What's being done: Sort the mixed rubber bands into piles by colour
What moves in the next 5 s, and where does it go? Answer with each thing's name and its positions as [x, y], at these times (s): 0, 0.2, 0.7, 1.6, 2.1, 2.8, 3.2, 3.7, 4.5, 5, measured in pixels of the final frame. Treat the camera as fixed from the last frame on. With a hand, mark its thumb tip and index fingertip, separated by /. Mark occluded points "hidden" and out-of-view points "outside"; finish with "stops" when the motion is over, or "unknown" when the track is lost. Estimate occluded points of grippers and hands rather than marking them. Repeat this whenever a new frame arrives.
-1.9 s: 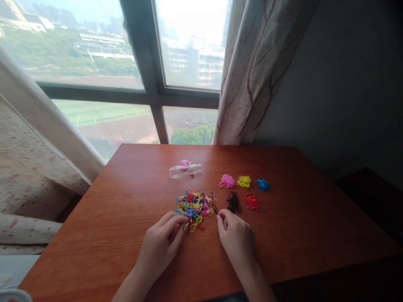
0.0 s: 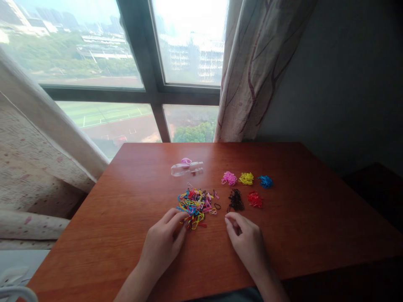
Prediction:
blue rubber band: hidden hidden hidden hidden [190, 209] [214, 221] [220, 222] [270, 177] hidden hidden
left hand: [185, 223]/[189, 218] [188, 216]/[192, 211] [189, 214]/[192, 215] [189, 213]/[190, 214] [189, 210]/[190, 212] [207, 221]/[210, 225] [207, 225]/[210, 227] [181, 231]/[185, 231] [208, 215]/[210, 218] [218, 206]/[218, 208]
right hand: [229, 220]/[225, 221] [229, 219]/[225, 222] [229, 220]/[225, 221] [228, 220]/[224, 221] [229, 220]/[225, 221] [225, 224]/[220, 218] [228, 225]/[224, 226] [274, 176]/[272, 177] [242, 215]/[237, 215] [241, 218]/[235, 217]

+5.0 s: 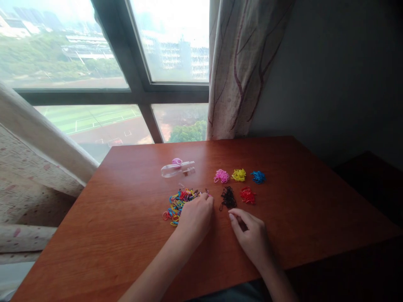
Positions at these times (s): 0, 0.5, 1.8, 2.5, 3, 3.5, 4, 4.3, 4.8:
black rubber band: [210, 204] [210, 204] [224, 192] hidden hidden hidden hidden hidden hidden
left hand: [211, 206]/[211, 207] [206, 203]/[208, 202] [220, 192]/[223, 194] [176, 234]/[180, 231] [182, 233]/[180, 237] [189, 229]/[192, 229] [179, 234]/[180, 225] [177, 235]/[180, 231] [181, 237]/[184, 237]
right hand: [234, 216]/[228, 216] [233, 216]/[228, 216] [235, 215]/[229, 216] [220, 222]/[215, 222] stops

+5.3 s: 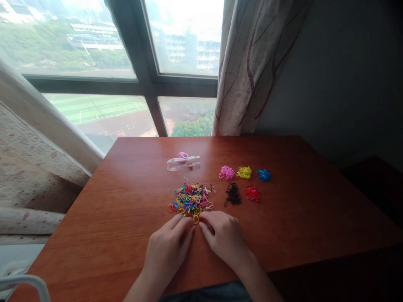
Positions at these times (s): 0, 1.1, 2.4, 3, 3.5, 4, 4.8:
red rubber band: [200, 219] [256, 193] hidden hidden hidden hidden hidden
black rubber band: [189, 219] [187, 219] [189, 218] [189, 218] [189, 220] [235, 189] hidden
left hand: [191, 228]/[193, 227] [182, 231]/[186, 228] [185, 223]/[185, 224] [183, 225]/[184, 224] [184, 226]/[185, 227] [230, 191]/[230, 194] [189, 206]/[191, 207]
right hand: [205, 224]/[199, 221] [260, 194]/[259, 195] [246, 210]/[241, 211] [246, 210]/[241, 211] [246, 210]/[241, 210] [246, 209]/[241, 209] [242, 211]/[238, 210]

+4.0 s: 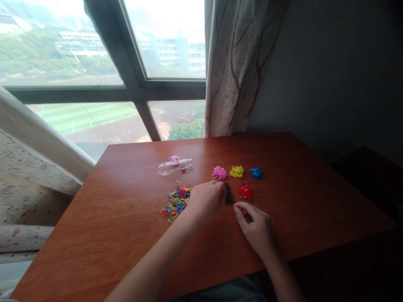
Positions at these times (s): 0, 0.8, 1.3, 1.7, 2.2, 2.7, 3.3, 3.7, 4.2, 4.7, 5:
yellow rubber band: [190, 223] [190, 223] [190, 223] [190, 223] [192, 227] [238, 170] hidden hidden hidden hidden hidden
yellow rubber band: hidden hidden hidden hidden hidden hidden [176, 223] [176, 223] [176, 223] [206, 202] [234, 170]
left hand: [222, 192]/[222, 195] [181, 211]/[183, 211] [177, 228]/[181, 226] [180, 230]/[184, 230] [178, 230]/[183, 228] [177, 229]/[182, 228] [167, 228]/[169, 228] [172, 230]/[173, 229] [171, 229]/[174, 229] [200, 205]/[202, 206] [231, 172]/[231, 174]
right hand: [238, 209]/[234, 209] [234, 211]/[231, 210] [216, 216]/[212, 218] [206, 221]/[201, 224] [196, 225]/[193, 230] [241, 167]/[240, 170] [232, 205]/[228, 207] [231, 212]/[228, 215] [229, 213]/[225, 216] stops

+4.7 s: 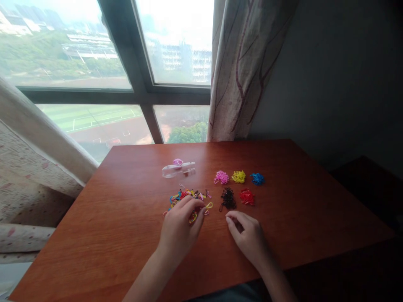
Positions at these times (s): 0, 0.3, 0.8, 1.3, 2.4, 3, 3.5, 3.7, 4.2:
yellow rubber band: [209, 206] [236, 174] [241, 175] hidden hidden hidden hidden hidden hidden
pink rubber band: [205, 213] [205, 213] [205, 213] [205, 213] [203, 218] [224, 176] hidden hidden hidden
left hand: [203, 208]/[205, 210] [233, 177]/[234, 179] [235, 175]/[239, 175] [195, 211]/[199, 212] [182, 235]/[187, 233] [181, 235]/[187, 234] [181, 236]/[187, 236] [181, 234]/[187, 234] [196, 228]/[197, 230]
right hand: [230, 218]/[226, 221] [230, 217]/[226, 220] [231, 218]/[226, 219] [230, 219]/[225, 221] [209, 218]/[207, 224] [229, 173]/[228, 176] [221, 207]/[219, 210] [219, 217]/[216, 221] [216, 223]/[212, 227]

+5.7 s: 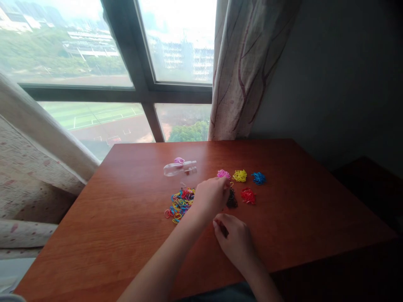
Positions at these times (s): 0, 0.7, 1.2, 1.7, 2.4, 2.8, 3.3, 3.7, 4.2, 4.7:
red rubber band: hidden hidden [183, 226] [183, 225] [185, 227] [189, 228] [197, 231] [259, 198] hidden hidden
left hand: [226, 188]/[226, 190] [229, 182]/[231, 181] [177, 234]/[183, 232] [176, 232]/[180, 231] [179, 233]/[183, 232] [180, 234]/[186, 233] [182, 237]/[189, 230] [180, 237]/[188, 230] [181, 238]/[189, 231] [178, 234]/[184, 230]
right hand: [218, 222]/[214, 226] [218, 223]/[214, 225] [217, 223]/[213, 227] [207, 219]/[203, 222] [206, 218]/[201, 217] [199, 231]/[194, 229] [204, 231]/[201, 235] [262, 199]/[262, 200] [258, 198]/[258, 200] [219, 218]/[215, 223]

